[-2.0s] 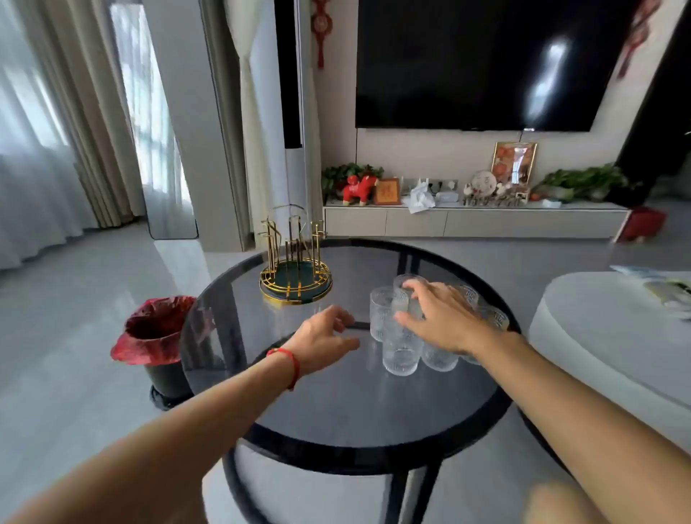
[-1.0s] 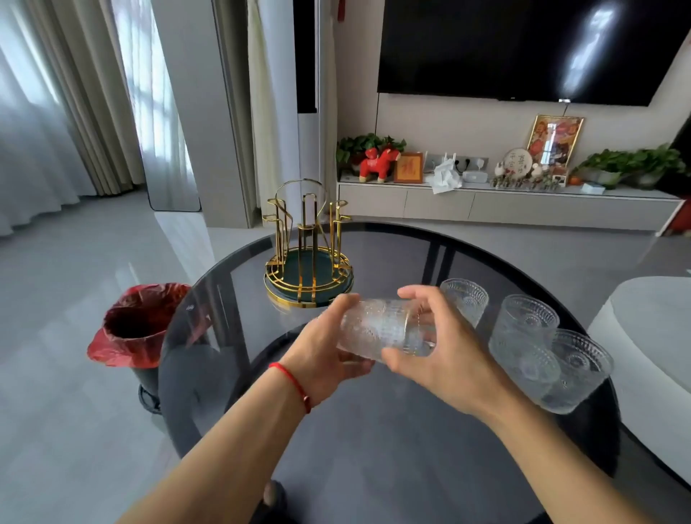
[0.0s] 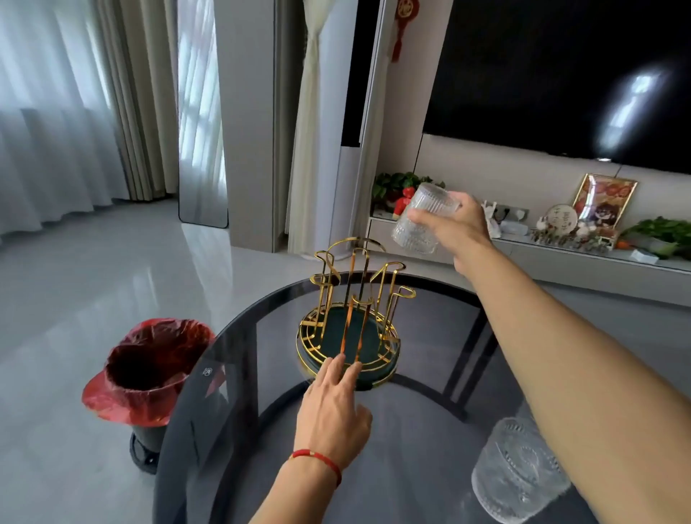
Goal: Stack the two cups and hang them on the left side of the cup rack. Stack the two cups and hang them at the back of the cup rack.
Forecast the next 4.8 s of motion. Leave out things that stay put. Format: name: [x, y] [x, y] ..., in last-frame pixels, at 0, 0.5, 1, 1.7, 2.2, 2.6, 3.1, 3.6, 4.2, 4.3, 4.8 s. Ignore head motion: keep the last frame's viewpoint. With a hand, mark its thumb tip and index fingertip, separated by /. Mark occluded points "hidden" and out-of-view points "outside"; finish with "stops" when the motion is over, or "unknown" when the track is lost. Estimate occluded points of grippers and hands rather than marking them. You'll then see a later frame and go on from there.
clear ribbed glass cup: [424, 218] [359, 265] [355, 269] [359, 272] stops
clear ribbed glass cup: [518, 471] [518, 471] [518, 471] [518, 471] [471, 437] [428, 406] [427, 321] [368, 183] [326, 250] [327, 254] [318, 277]
left hand: [363, 402]/[357, 355] [357, 405]/[353, 355] [355, 405]/[350, 354] [443, 460]/[449, 411] [443, 420]/[444, 427] [454, 386]/[429, 361] [369, 413]/[372, 373] [364, 408]/[366, 367] [361, 407]/[360, 366] stops
right hand: [407, 215]/[439, 196] [357, 270]/[368, 240] [364, 274]/[366, 247] [543, 508]/[475, 435] [486, 487]/[462, 401] [429, 456]/[432, 375] [409, 326]/[434, 281] [347, 178]/[384, 171] [308, 253]/[338, 227] [309, 258]/[339, 231] [309, 269]/[336, 250]

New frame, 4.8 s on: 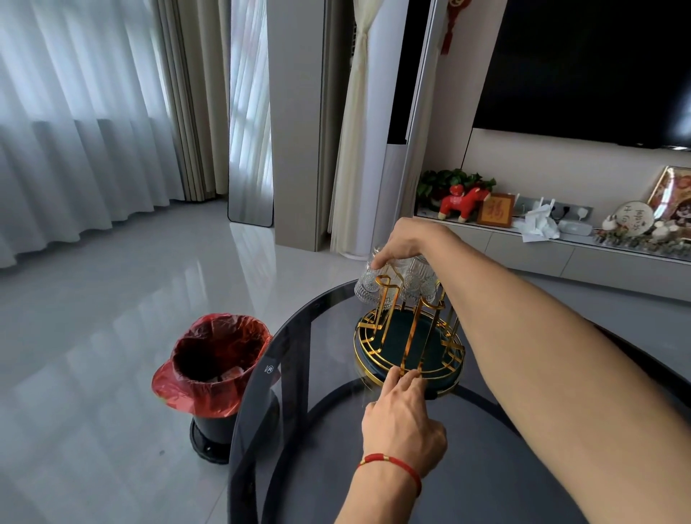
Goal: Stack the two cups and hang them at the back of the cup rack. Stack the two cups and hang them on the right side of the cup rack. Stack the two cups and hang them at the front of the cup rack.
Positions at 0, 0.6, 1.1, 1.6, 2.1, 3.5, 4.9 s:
clear ribbed glass cup: [666, 487] [666, 487] [666, 487] [648, 516] [527, 439] [465, 277] [467, 296]
left hand: [429, 419]/[424, 372] [471, 422]/[468, 382] outside/[630, 488] outside/[569, 454] [569, 455]/[484, 398] [443, 420]/[432, 381] outside/[629, 511]
right hand: [370, 269]/[396, 249] [489, 367]/[507, 324] outside [644, 506]/[633, 496] [611, 461]/[607, 429] [450, 266]/[482, 241] outside

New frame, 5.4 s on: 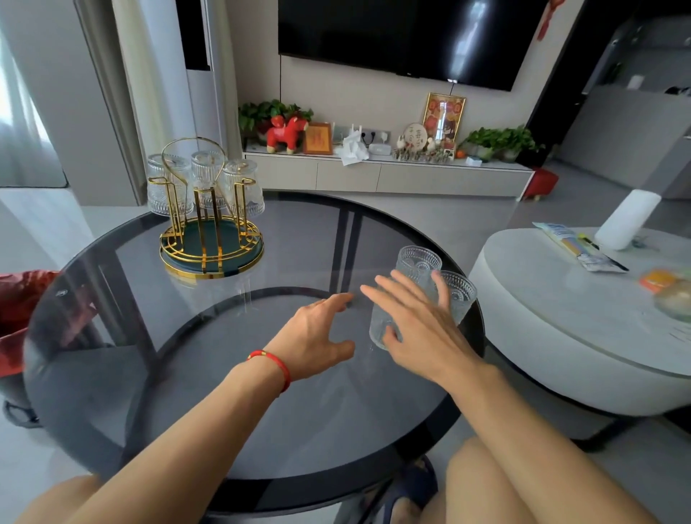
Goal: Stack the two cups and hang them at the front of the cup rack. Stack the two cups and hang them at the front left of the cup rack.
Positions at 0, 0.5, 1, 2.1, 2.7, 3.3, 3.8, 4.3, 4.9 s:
clear ribbed glass cup: [387, 322] [353, 325] [291, 260] [161, 176] [162, 210] stops
clear ribbed glass cup: [455, 296] [455, 296] [455, 296] [455, 296] [455, 296] [455, 296] [442, 305] [348, 331] [283, 270]
left hand: [353, 342]/[350, 290] [373, 336]/[348, 285] [290, 245]/[268, 242] [241, 279]/[229, 262] [238, 274]/[229, 257] [296, 300]/[305, 263] [323, 314]/[336, 269] [366, 339]/[343, 275] [253, 238]/[262, 249]
right hand: [394, 324]/[367, 282] [367, 322]/[342, 287] [312, 255]/[288, 265] [142, 154]/[170, 124] [144, 190]/[167, 166] [366, 286]/[374, 255] [429, 299]/[468, 284] [341, 325]/[352, 280] [303, 266]/[287, 273]

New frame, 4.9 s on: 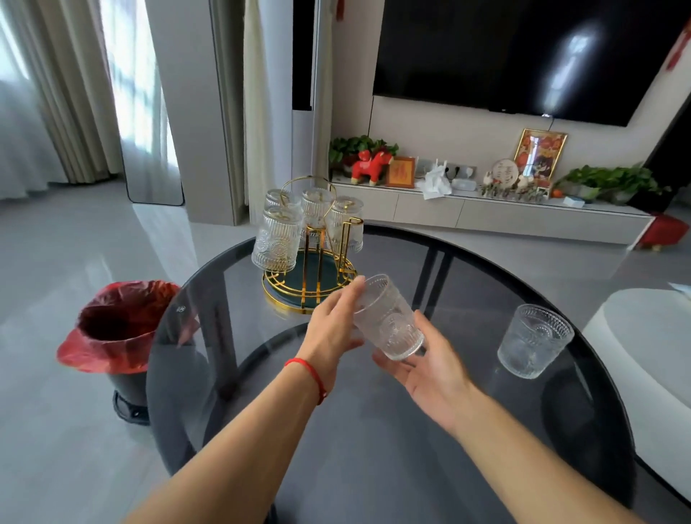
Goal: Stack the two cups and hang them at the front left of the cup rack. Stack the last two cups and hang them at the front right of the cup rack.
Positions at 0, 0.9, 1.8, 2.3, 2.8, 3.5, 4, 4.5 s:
clear ribbed glass cup: [387, 317] [316, 212] [309, 251] stops
clear ribbed glass cup: [533, 341] [533, 341] [533, 341] [533, 341] [533, 341] [403, 338] [400, 273] [373, 218]
left hand: [364, 281]/[368, 291] [339, 333]/[328, 303] [333, 337]/[325, 318] [347, 329]/[344, 318] [405, 349]/[414, 325] [426, 321]/[386, 295] [340, 299]/[339, 299] [333, 328]/[330, 306]
right hand: [409, 314]/[387, 319] [311, 191]/[337, 174] [286, 229]/[312, 216] [366, 268]/[370, 254] [502, 339]/[570, 312] [388, 358]/[404, 313] [419, 271]/[431, 263] [374, 197]/[394, 179]

